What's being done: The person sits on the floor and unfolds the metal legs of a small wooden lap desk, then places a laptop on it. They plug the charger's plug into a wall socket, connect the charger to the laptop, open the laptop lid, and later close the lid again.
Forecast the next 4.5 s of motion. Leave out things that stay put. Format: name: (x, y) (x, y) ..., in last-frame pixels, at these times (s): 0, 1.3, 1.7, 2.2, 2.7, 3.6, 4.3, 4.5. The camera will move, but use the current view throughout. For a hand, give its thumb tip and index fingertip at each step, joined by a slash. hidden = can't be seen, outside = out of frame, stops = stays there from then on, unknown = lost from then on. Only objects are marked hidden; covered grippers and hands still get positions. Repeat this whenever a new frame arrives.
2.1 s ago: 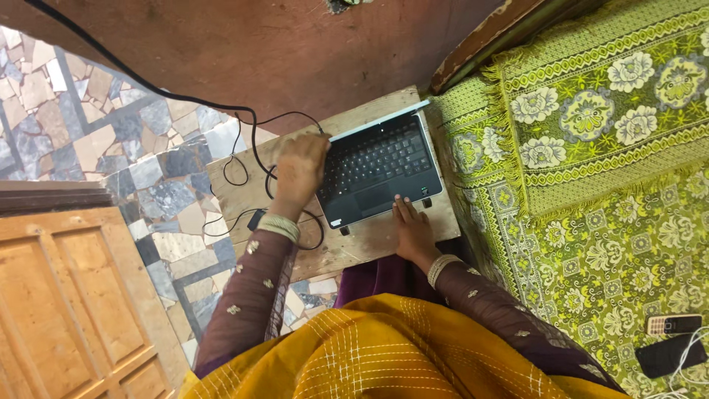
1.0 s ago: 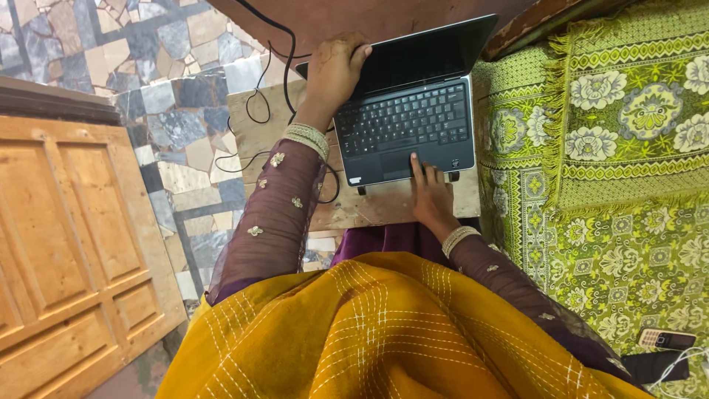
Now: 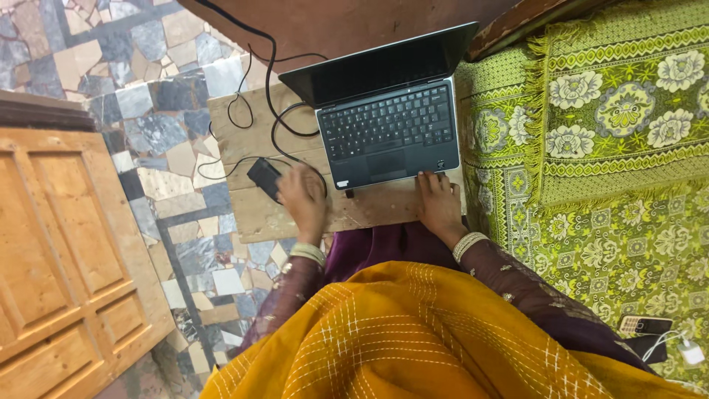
left hand: (316, 182)/(304, 165) (341, 216)/(333, 192) (346, 211)/(336, 185) (337, 194)/(301, 157) (359, 226)/(318, 185) (351, 234)/(341, 215) (347, 236)/(341, 221) (345, 235)/(341, 220)
right hand: (419, 207)/(422, 173) (415, 213)/(420, 182) (398, 200)/(407, 170) (372, 191)/(395, 144) (361, 227)/(387, 172) (403, 262)/(414, 236) (388, 250)/(393, 223) (392, 245)/(397, 220)

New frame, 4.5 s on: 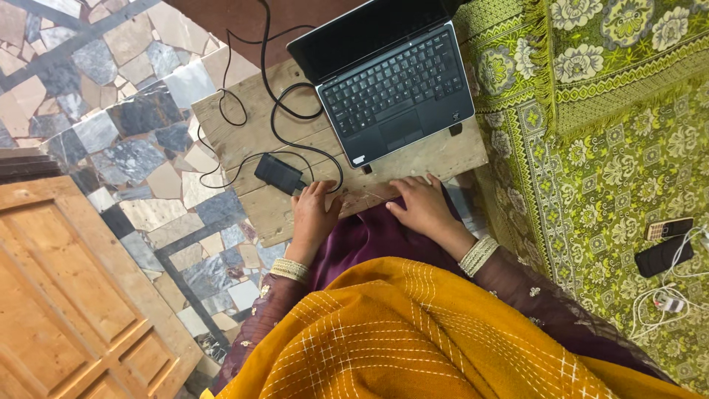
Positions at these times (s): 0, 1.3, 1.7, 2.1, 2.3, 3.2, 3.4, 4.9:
silver Dell laptop: (388, 78) (350, 70) (353, 71) (354, 73) (355, 74) (355, 78) (353, 79) (363, 81)
left hand: (340, 198)/(334, 183) (243, 38)/(234, 38) (250, 46)/(240, 42) (247, 49)/(241, 46) (246, 48)/(240, 44) (253, 43)/(243, 44) (253, 45)/(242, 46) (254, 53)/(249, 54)

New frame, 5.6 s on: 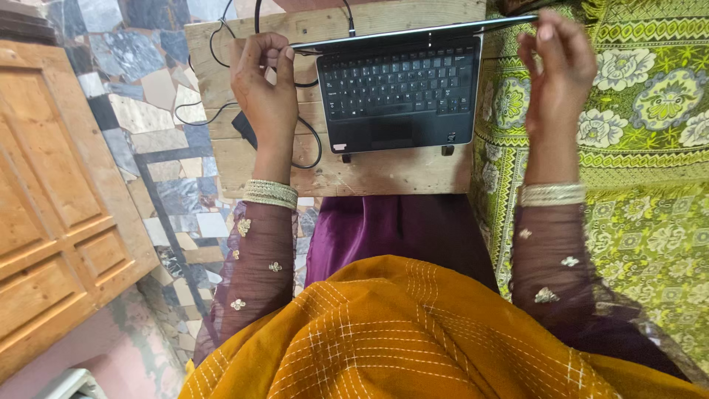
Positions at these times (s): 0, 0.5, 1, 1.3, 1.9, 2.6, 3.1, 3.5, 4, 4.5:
silver Dell laptop: (400, 84) (410, 84) (407, 84) (407, 83) (405, 81) (393, 116) (404, 114) stops
left hand: (287, 49)/(284, 47) (297, 44)/(290, 40) (293, 19)/(284, 15) (292, 13)/(274, 3) (291, 18)/(290, 24) (294, 126)/(296, 131) (320, 163)/(321, 169) (335, 166)/(331, 172) (334, 162)/(316, 165) (339, 161)/(325, 154)
right hand: (537, 43)/(538, 43) (466, 144)/(473, 144) (462, 150)/(469, 149) (465, 147)/(471, 147) outside/(540, 30) (517, 96)/(530, 120) (495, 153)/(506, 163) (481, 158)/(492, 165) (476, 162)/(486, 163) (475, 154)/(489, 147)

